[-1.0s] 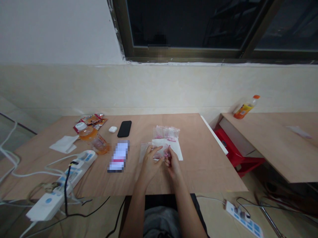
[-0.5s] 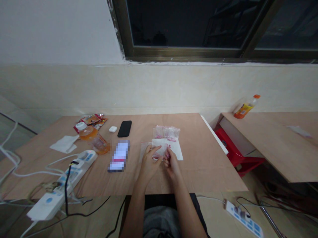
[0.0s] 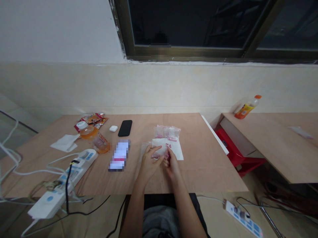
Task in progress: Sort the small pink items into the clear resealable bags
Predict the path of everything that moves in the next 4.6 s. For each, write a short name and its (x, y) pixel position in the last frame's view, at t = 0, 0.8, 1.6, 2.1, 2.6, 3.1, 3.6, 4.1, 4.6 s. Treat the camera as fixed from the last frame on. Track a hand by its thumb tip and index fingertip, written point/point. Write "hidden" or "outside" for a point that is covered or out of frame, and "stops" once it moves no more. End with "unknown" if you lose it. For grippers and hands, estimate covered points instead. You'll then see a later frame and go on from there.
clear resealable bag: (160, 152) (140, 146) (144, 150) (146, 149) stops
clear resealable bag: (172, 135) (172, 135) (172, 135) (172, 135) (172, 135) (172, 135) (173, 136) (174, 138) (166, 152)
bunch of small pink items: (167, 155) (166, 147) (166, 146) (167, 146) stops
left hand: (162, 155)/(162, 147) (150, 151)/(142, 142) (155, 159)/(146, 149) (151, 161)/(148, 154) (164, 157)/(162, 150) (174, 158)/(173, 154) (176, 158)/(176, 153) (174, 154)/(174, 147) (158, 147)/(159, 146)
right hand: (167, 148)/(168, 155) (166, 140)/(167, 146) (167, 142)/(167, 143) (166, 142)/(167, 143) (167, 140)/(167, 143) (177, 138)/(179, 135) (179, 138)/(179, 135) (180, 136)/(181, 134) (171, 147)/(173, 144)

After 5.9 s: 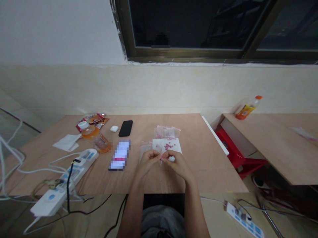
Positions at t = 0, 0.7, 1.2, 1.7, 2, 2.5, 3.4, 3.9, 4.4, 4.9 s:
clear resealable bag: (161, 159) (163, 158) (160, 157) (160, 158) (163, 161) (164, 156) (163, 152) (160, 152) (158, 152) (157, 149)
left hand: (163, 155)/(161, 158) (165, 153)/(163, 158) (161, 152)/(160, 157) (160, 152)/(160, 156) (163, 155)/(161, 161) (161, 157)/(160, 162) (158, 150)/(158, 148) (159, 150)/(158, 148) (156, 148)/(154, 142) (156, 149)/(151, 141)
right hand: (161, 158)/(162, 160) (165, 154)/(165, 158) (162, 153)/(162, 156) (160, 156)/(160, 157) (162, 159)/(163, 163) (166, 152)/(164, 156) (171, 149)/(171, 150) (165, 150)/(166, 154) (166, 147)/(162, 151) (166, 148)/(160, 148)

